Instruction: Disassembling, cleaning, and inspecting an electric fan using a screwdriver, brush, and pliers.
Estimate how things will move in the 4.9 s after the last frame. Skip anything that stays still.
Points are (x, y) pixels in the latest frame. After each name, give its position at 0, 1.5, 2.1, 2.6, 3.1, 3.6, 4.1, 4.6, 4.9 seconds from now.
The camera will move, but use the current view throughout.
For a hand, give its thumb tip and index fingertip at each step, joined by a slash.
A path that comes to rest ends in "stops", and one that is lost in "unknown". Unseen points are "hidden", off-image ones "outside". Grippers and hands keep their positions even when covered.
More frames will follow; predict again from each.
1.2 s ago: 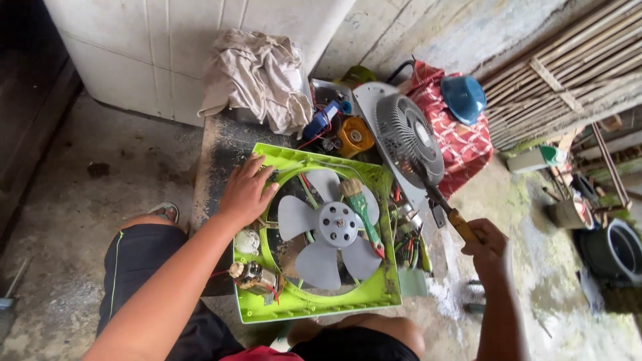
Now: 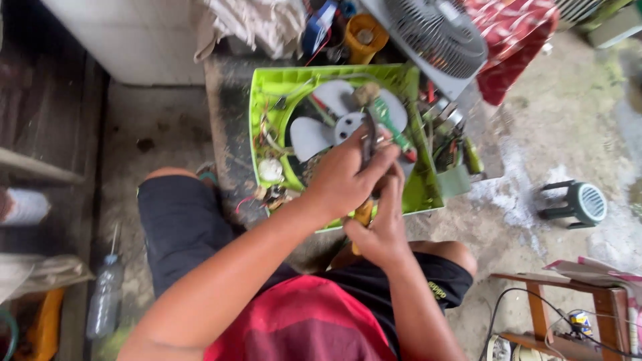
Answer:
yellow-handled metal snips: (369, 170) (327, 228) (322, 219) (321, 220) (317, 227) (317, 230) (320, 227) (407, 226) (387, 229)
small electric motor with red wires: (276, 197) hidden hidden hidden (301, 205) stops
left hand: (398, 153)/(387, 140) (296, 198)/(294, 198) (296, 201)/(297, 204) (295, 202)/(295, 212) (290, 200)/(288, 212) (293, 199)/(291, 210) (292, 198)/(293, 207) (272, 182)/(281, 181) (280, 194)/(267, 185)
right hand: (348, 216)/(370, 181) (333, 269)/(343, 222) (330, 259)/(344, 209) (329, 261)/(339, 212) (330, 268)/(325, 223) (334, 272)/(317, 231) (329, 271)/(314, 229) (382, 272)/(392, 235) (365, 270)/(373, 235)

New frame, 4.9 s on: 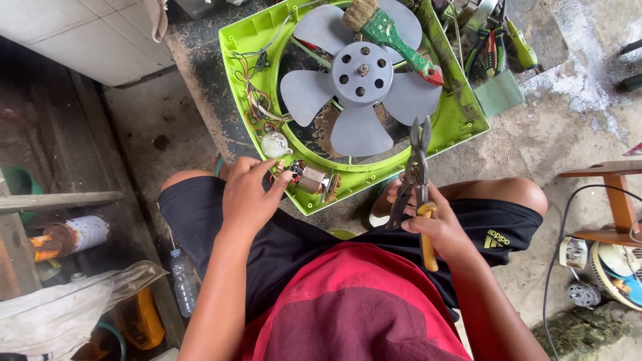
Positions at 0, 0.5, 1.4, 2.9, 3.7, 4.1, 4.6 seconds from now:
yellow-handled metal snips: (417, 178) (408, 191) (405, 196) (391, 208) (370, 200) stops
left hand: (288, 173)/(274, 165) (286, 179)/(280, 162) (307, 175)/(292, 169) (343, 187)/(341, 184) (337, 187)/(343, 189) stops
right hand: (401, 229)/(403, 189) (397, 236)/(396, 191) (393, 234)/(395, 189) (385, 241)/(387, 196) (378, 231)/(381, 181) stops

